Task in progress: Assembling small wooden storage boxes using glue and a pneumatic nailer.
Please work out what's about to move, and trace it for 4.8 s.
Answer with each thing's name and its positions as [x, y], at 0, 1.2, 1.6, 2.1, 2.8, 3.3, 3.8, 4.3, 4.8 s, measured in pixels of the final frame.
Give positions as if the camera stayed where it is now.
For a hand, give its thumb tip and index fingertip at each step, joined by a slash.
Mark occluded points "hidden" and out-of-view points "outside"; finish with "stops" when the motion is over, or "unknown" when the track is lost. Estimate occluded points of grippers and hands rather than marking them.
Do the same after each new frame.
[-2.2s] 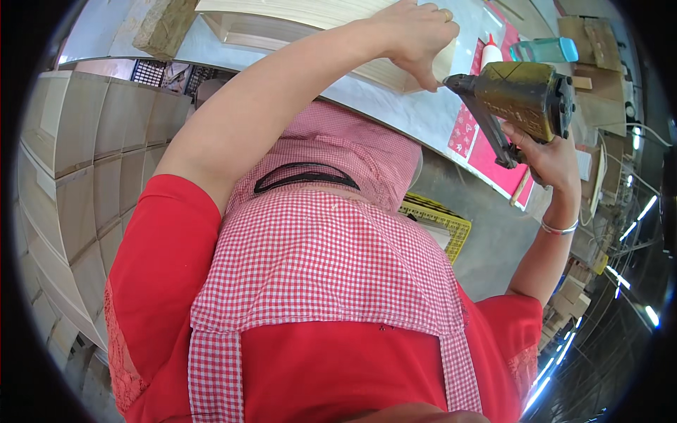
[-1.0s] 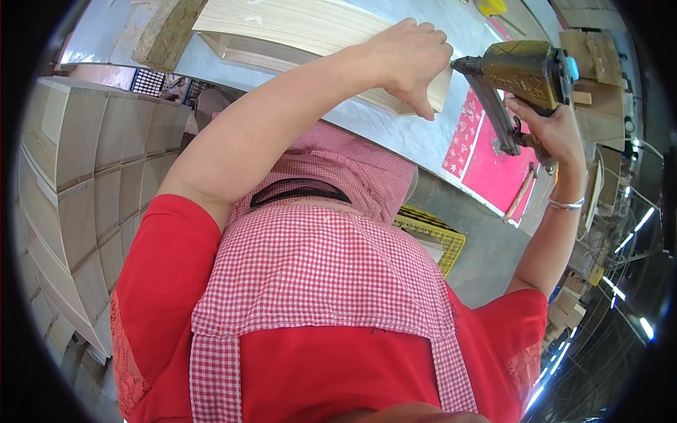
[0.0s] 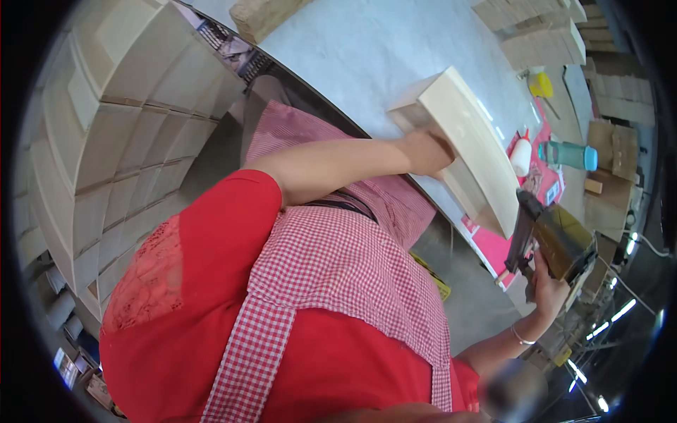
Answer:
rectangular wooden box frame: [463, 148] [458, 156] [457, 156] [457, 154] [458, 155] [460, 155] [463, 156] [468, 165] [467, 167]
pneumatic nail gun: [552, 241] [544, 149] [542, 148] [541, 149] [546, 122] [546, 118] [548, 139] [535, 155] [531, 154]
left hand: [439, 176]/[445, 150] [462, 93]/[452, 95] [460, 98]/[457, 102] [433, 142]/[466, 89] [433, 144]/[466, 90] [432, 144]/[466, 91] [432, 145]/[463, 87] [439, 128]/[452, 88] [434, 126]/[451, 89]
right hand: [539, 251]/[545, 248] [531, 182]/[541, 147] [526, 184]/[539, 148] [525, 184]/[537, 153] [530, 149]/[545, 125] [529, 145]/[540, 126] [528, 168]/[542, 142] [516, 190]/[529, 160] [513, 186]/[522, 160]

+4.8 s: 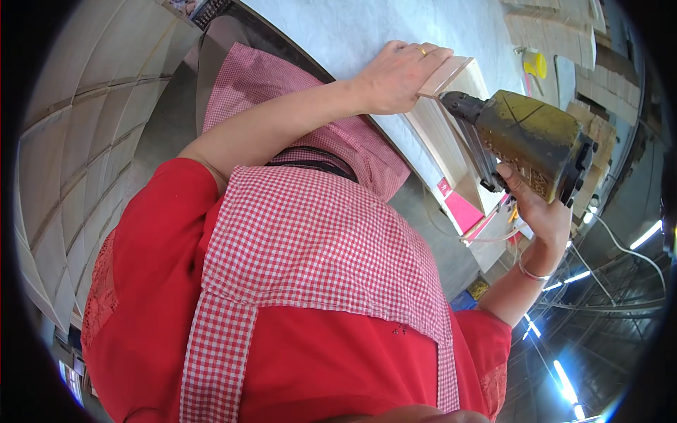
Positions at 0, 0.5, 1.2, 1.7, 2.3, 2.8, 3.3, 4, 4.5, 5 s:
rectangular wooden box frame: [453, 137] [462, 136] [412, 68] [394, 62] [394, 69] [395, 62] [400, 61] [416, 67] [410, 61] [417, 67]
pneumatic nail gun: [527, 146] [549, 208] [482, 184] [481, 193] stops
white glue bottle with red nozzle: hidden [502, 128] [502, 128] [502, 128] [502, 128] [492, 109] [527, 143] [508, 126] [437, 80] [431, 77]
left hand: [422, 88]/[449, 53] [417, 85]/[448, 57] outside outside outside outside [410, 67]/[391, 75] [415, 146]/[413, 137] [398, 141]/[414, 129] [392, 141]/[407, 131]
right hand: [503, 173]/[516, 149] [534, 205]/[537, 207] [470, 184]/[486, 186] [436, 156]/[434, 144] [474, 123]/[465, 123] [487, 106]/[498, 118] [521, 140]/[529, 154] [522, 155]/[527, 138] [451, 93]/[470, 79] [437, 82]/[459, 75]

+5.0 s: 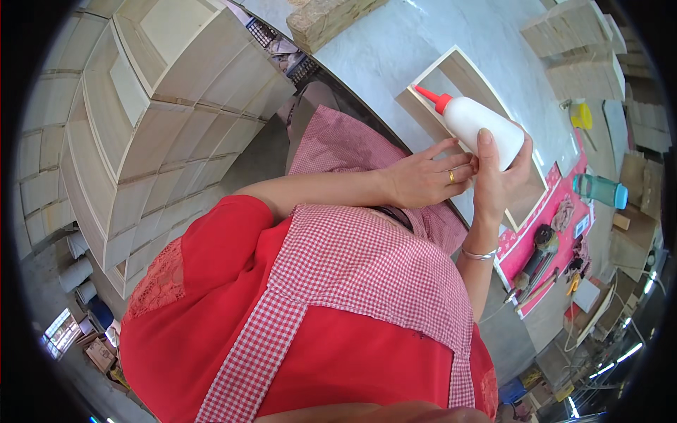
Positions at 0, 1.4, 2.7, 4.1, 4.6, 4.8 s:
white glue bottle with red nozzle: [478, 129] [523, 109] [557, 229] [476, 140] [499, 173] [512, 205]
left hand: [450, 194]/[463, 184] [449, 189]/[461, 181] [437, 177]/[452, 172] [439, 192]/[446, 182] [439, 200]/[444, 191] [436, 204]/[444, 197]
right hand: [481, 131]/[502, 125] [526, 104]/[540, 116] [564, 229]/[565, 235] [480, 141]/[498, 137] [503, 171]/[519, 172] [522, 202]/[528, 204]

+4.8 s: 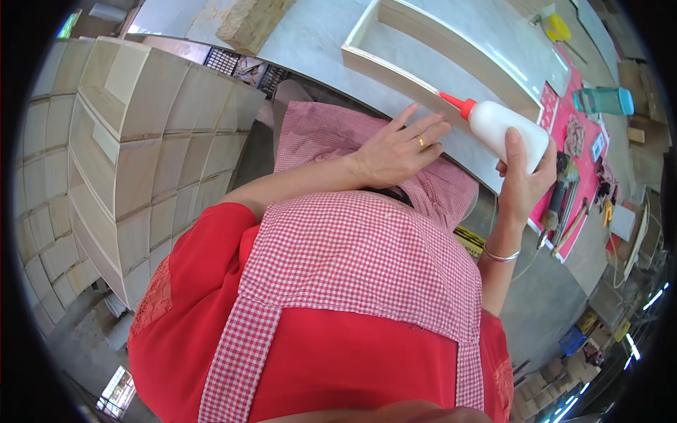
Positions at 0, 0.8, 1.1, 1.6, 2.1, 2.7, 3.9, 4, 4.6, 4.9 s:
white glue bottle with red nozzle: [505, 133] [553, 207] [559, 196] [558, 109] [559, 114] stops
thin plywood panel: [475, 272] [475, 272] [475, 272] [475, 272] [475, 272] [445, 265] [626, 177] [598, 113] [453, 73] [449, 70]
left hand: [427, 160]/[433, 149] [421, 163]/[432, 153] [420, 161]/[432, 150] [412, 161]/[426, 148] [398, 143]/[403, 139] [379, 122]/[373, 121] [295, 83]/[299, 82] [318, 79]/[316, 73] [356, 61]/[348, 40] [358, 56]/[350, 39]
right hand: [514, 126]/[523, 128] [563, 207]/[566, 208] [566, 197]/[569, 198] [546, 104]/[560, 122] [534, 284]/[527, 280] [435, 242]/[424, 274] [564, 206]/[603, 211] [551, 193]/[596, 167] [519, 160]/[530, 85] [520, 148]/[526, 77]

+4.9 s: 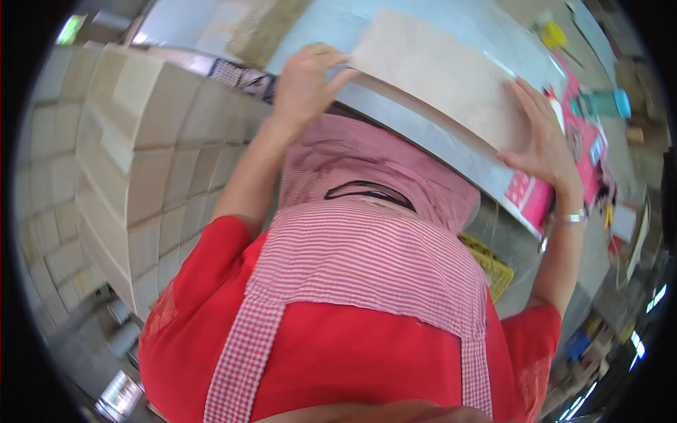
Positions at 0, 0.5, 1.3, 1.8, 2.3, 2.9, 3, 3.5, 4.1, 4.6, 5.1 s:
pneumatic nail gun: [562, 192] [562, 192] [562, 192] [562, 192] [562, 192] [562, 192] [562, 192] [562, 192] [557, 190] [571, 205] [559, 212]
thin plywood panel: [439, 81] [438, 82] [446, 88] [445, 90] [429, 92] [433, 84] [441, 87] [425, 87] [438, 89] stops
left hand: [351, 73]/[343, 57] [343, 72]/[341, 58] [342, 71]/[334, 59] [336, 72]/[331, 60] [318, 71]/[311, 65] [400, 78]/[406, 44] [458, 120]/[474, 87] [476, 145]/[496, 116] [494, 148]/[507, 118] [499, 157]/[512, 120] [500, 150]/[511, 115]
right hand: [512, 153]/[514, 83] [498, 150]/[501, 86] [507, 142]/[524, 103] [511, 178]/[517, 174] [505, 170]/[508, 175] [496, 165]/[500, 173] [494, 164]/[498, 171] [496, 175]/[501, 179] [542, 209]/[557, 207] [560, 212]/[565, 213] [543, 228]/[550, 226]

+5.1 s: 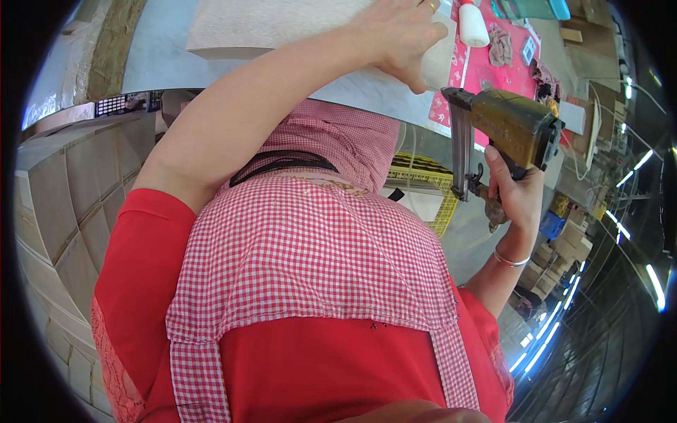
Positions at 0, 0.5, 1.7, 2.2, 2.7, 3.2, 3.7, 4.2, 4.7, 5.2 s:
rectangular wooden box frame: [307, 37] [308, 42] [355, 46] [356, 48] [367, 31] [389, 12] [386, 2] outside [375, 29] [379, 34]
pneumatic nail gun: [502, 129] [498, 134] [485, 110] [486, 113] [465, 96] [460, 80] [466, 82] [527, 122] [510, 147] [518, 138]
thin plywood panel: [317, 19] [319, 24] [348, 30] [349, 30] [356, 15] outside outside outside [398, 22] [400, 29]
left hand: [415, 71]/[423, 28] [412, 69]/[422, 25] [277, 68]/[268, 10] [282, 67]/[270, 14] [287, 61]/[283, 6] [319, 49]/outside [301, 52]/outside [348, 50]/[342, 17] outside outside
right hand: [486, 151]/[495, 145] [478, 151]/[482, 149] [466, 129]/[473, 129] [464, 133]/[472, 131] [446, 134]/[458, 115] [432, 130]/[445, 101] [434, 125]/[443, 104] [509, 139]/[516, 131] [493, 170]/[505, 152] [503, 161]/[507, 148]

